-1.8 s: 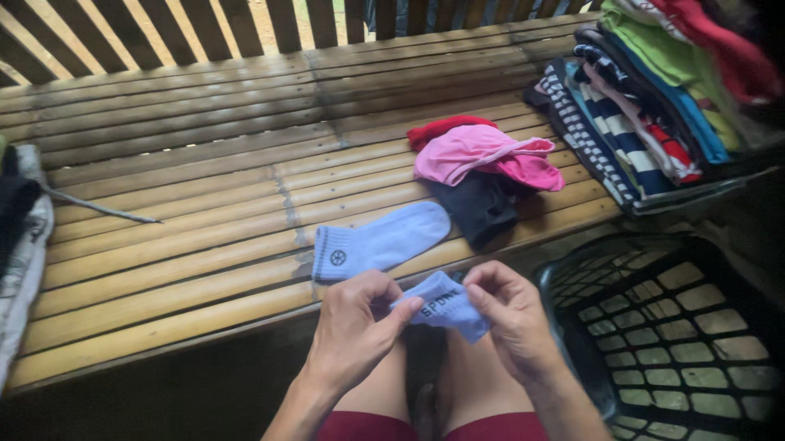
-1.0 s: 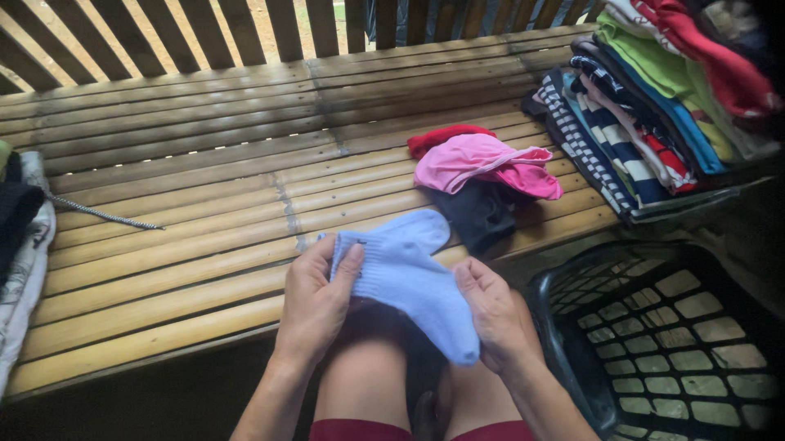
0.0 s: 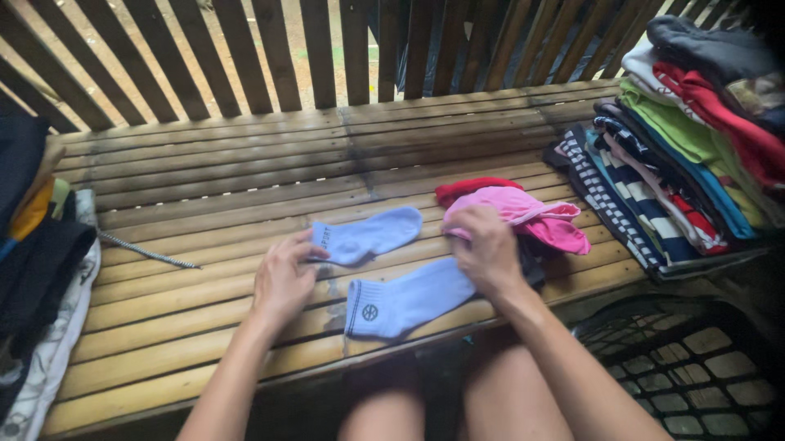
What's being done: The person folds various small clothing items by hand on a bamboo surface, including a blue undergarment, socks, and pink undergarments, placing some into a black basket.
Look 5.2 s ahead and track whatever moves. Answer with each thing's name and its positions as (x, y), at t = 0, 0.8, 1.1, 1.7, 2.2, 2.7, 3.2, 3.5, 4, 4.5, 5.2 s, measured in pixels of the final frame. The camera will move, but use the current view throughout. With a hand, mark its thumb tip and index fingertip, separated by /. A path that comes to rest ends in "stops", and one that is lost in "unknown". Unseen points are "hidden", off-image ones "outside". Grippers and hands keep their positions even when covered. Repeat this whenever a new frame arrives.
light blue SPORT sock: (365, 236) (382, 277) (382, 277) (382, 277) (363, 244) (261, 237) (226, 252) stops
light blue sock with round logo: (407, 298) (407, 298) (407, 298) (407, 298) (355, 308) (323, 292) (301, 353) stops
light pink underwear: (493, 206) (525, 197) (512, 228) (447, 239) (467, 272) (408, 264) (427, 260) (419, 259) (452, 302) (456, 289) (469, 335)
hot pink underwear: (558, 233) (546, 273) (547, 292) (601, 255) stops
small black garment: (530, 261) (509, 296) (555, 277) stops
left hand: (313, 269)/(324, 254) (517, 305)/(495, 250) (506, 243)/(487, 200) (441, 200)/(455, 197) (426, 276)/(414, 240) (328, 267)/(311, 234) (423, 334)/(413, 301) (424, 318)/(419, 305) (426, 246)/(445, 259) (429, 281)/(448, 236) (441, 337)/(417, 316)
right hand: (459, 237)/(448, 225) (573, 158)/(566, 158) (537, 214)/(532, 193) (521, 269)/(516, 229) (508, 259)/(516, 240) (479, 261)/(488, 250) (496, 278)/(499, 246) (481, 286)/(487, 267) (477, 286)/(469, 284) (491, 285)/(454, 272) (528, 319)/(505, 292)

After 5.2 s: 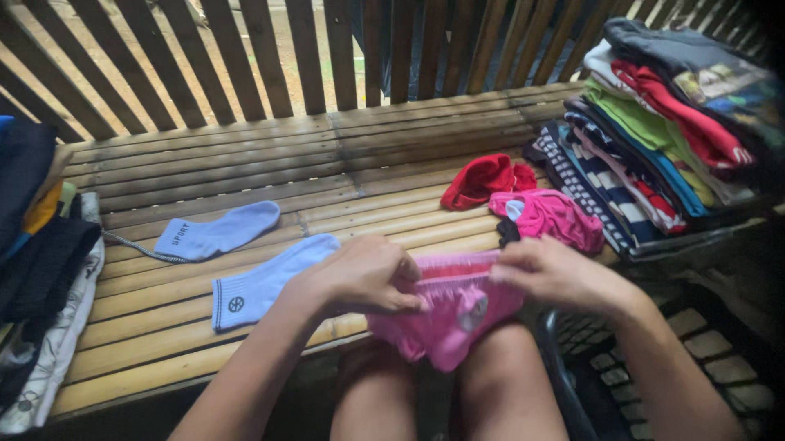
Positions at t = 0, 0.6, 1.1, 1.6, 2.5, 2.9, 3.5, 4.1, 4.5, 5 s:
light pink underwear: (444, 306) (455, 301) (465, 334) (452, 317) (433, 282) (429, 213) (415, 264) (412, 261) stops
left hand: (418, 307)/(396, 291) (405, 287)/(401, 276) (448, 309)/(435, 314) (389, 342)/(388, 296) (363, 245)/(363, 241) (360, 229)/(363, 224) (372, 321)/(376, 309) (370, 287)/(368, 282) (377, 307)/(381, 302) (360, 280)/(367, 273)
right hand: (495, 289)/(476, 268) (508, 271)/(517, 278) (491, 283)/(493, 286) (571, 266)/(559, 282) (537, 248)/(535, 241) (518, 219)/(518, 216) (472, 319)/(455, 300) (453, 281)/(456, 276) (457, 305)/(444, 291) (461, 272)/(450, 265)

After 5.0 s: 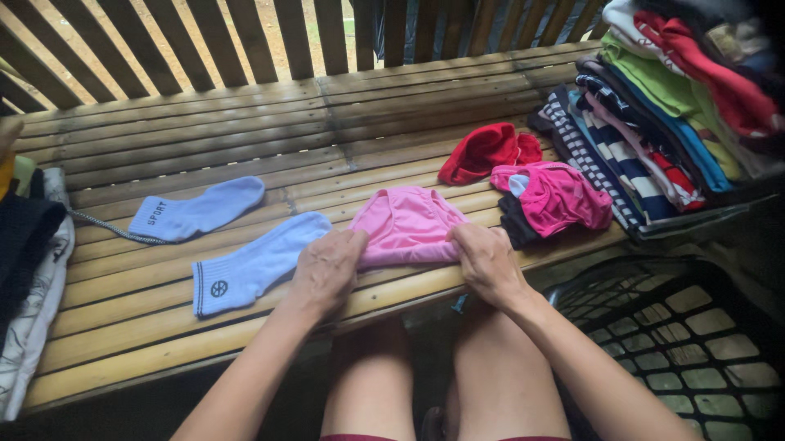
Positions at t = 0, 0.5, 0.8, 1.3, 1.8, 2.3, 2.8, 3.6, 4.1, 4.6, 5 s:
light pink underwear: (407, 228) (411, 225) (408, 220) (410, 219) (406, 216) (416, 215) (415, 213) (428, 223) (416, 271) (439, 286) (429, 291)
left hand: (351, 255)/(359, 247) (378, 271)/(382, 264) (367, 250)/(374, 247) (380, 240)/(391, 226) (387, 241)/(386, 238) (402, 239)/(407, 231) (398, 220)/(398, 213) (426, 223)/(426, 219) (413, 238)/(424, 261) (431, 280)/(440, 273) (424, 279)/(433, 265)
right hand: (460, 247)/(449, 239) (446, 270)/(428, 252) (447, 243)/(434, 236) (439, 239)/(435, 238) (444, 236)/(433, 227) (437, 233)/(434, 229) (438, 211)/(434, 207) (440, 194)/(450, 201) (478, 210)/(469, 186) (445, 257)/(435, 239) (438, 261)/(438, 262)

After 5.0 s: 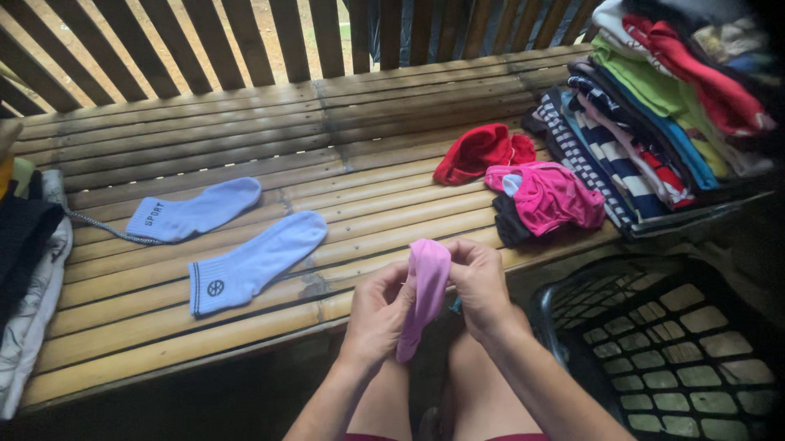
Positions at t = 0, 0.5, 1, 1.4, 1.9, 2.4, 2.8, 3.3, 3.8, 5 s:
light pink underwear: (424, 288) (402, 267) (417, 278) (422, 277) (422, 280) (427, 277) (421, 281) (408, 271) (444, 288) (444, 288)
left hand: (419, 276)/(428, 262) (391, 258)/(410, 254) (404, 283)/(412, 278) (407, 282)/(411, 274) (403, 268)/(409, 274) (382, 271)/(380, 269) (418, 282)/(423, 269) (405, 271)/(407, 257) (430, 305)/(428, 285) (411, 278)/(419, 273)
right hand: (433, 258)/(433, 260) (402, 340)/(396, 322) (426, 286)/(445, 244) (420, 285)/(428, 260) (430, 282)/(429, 259) (442, 283)/(439, 263) (431, 280)/(417, 268) (433, 308)/(436, 281) (479, 276)/(462, 265) (478, 276)/(464, 266)

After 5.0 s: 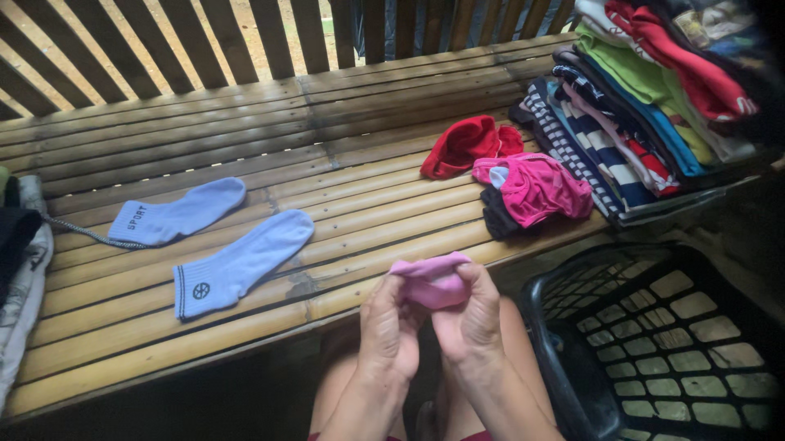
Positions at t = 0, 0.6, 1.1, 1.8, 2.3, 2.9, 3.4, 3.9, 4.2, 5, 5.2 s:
light pink underwear: (430, 279) (423, 284) (428, 279) (438, 269) (449, 281) (456, 306) (612, 322) hidden hidden hidden hidden
hot pink underwear: (540, 187) (540, 187) (540, 187) (540, 187) (540, 187) (540, 187) (540, 187) (540, 187) (541, 180) (515, 185) (536, 180)
small black garment: (498, 213) (498, 213) (498, 213) (498, 213) (498, 213) (498, 213) (498, 213) (498, 213) (498, 213) (514, 261) (501, 244)
crumpled pale blue sock: (499, 175) (499, 175) (499, 175) (499, 175) (499, 175) (499, 175) (499, 175) (499, 175) (499, 175) (470, 165) (463, 163)
left hand: (397, 271)/(405, 266) (425, 298)/(411, 289) (400, 271)/(394, 264) (431, 285)/(421, 275) (410, 273)/(410, 268) (427, 270)/(420, 274) (589, 304)/(577, 283) (539, 283)/(536, 269) (471, 261)/(470, 252) (495, 265)/(491, 221) (472, 234)/(470, 203)
right hand: (464, 267)/(450, 256) (450, 277)/(450, 266) (465, 268)/(457, 260) (466, 263)/(470, 249) (495, 266)/(479, 260) (490, 285)/(488, 288) (622, 326)/(637, 315) (556, 266)/(565, 259) (524, 217)/(529, 193) (554, 138)/(551, 142) (599, 132)/(593, 140)

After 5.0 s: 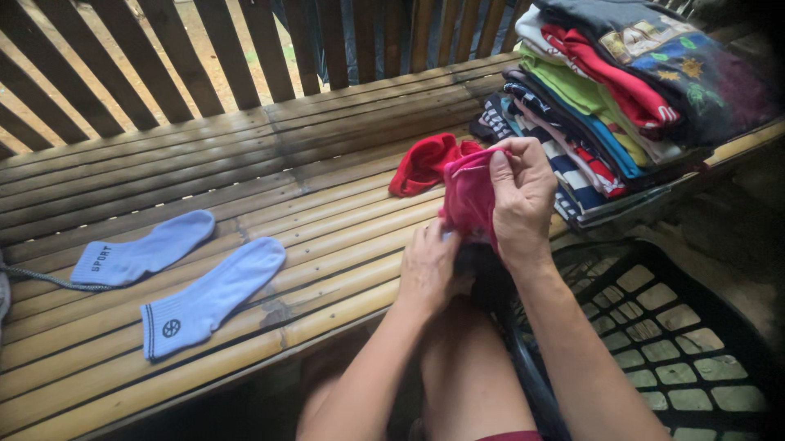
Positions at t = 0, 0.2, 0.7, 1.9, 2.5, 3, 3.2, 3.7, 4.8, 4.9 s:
hot pink underwear: (472, 196) (491, 190) (483, 198) (419, 238) (437, 233) (412, 268) (402, 258) (374, 293) (375, 248) (364, 244)
small black garment: (481, 267) (469, 251) (415, 205) (375, 193) stops
crumpled pale blue sock: (433, 181) (426, 180) (404, 173) stops
left hand: (464, 272)/(455, 231) (441, 245)/(436, 216) (415, 221)/(387, 166) (413, 240)/(415, 223) (396, 242)/(400, 221) (366, 234)/(402, 223) (346, 221)/(398, 199) (299, 224)/(327, 220) (305, 236)/(277, 231) (293, 229)/(278, 222)
right hand: (497, 152)/(495, 156) (534, 144)/(531, 151) (533, 152)/(532, 151) (425, 261)/(431, 223) (471, 193)/(457, 186) (471, 255)/(458, 245) (434, 283)/(411, 284) (461, 272)/(432, 284) (472, 209)/(472, 207) (457, 210)/(459, 209)

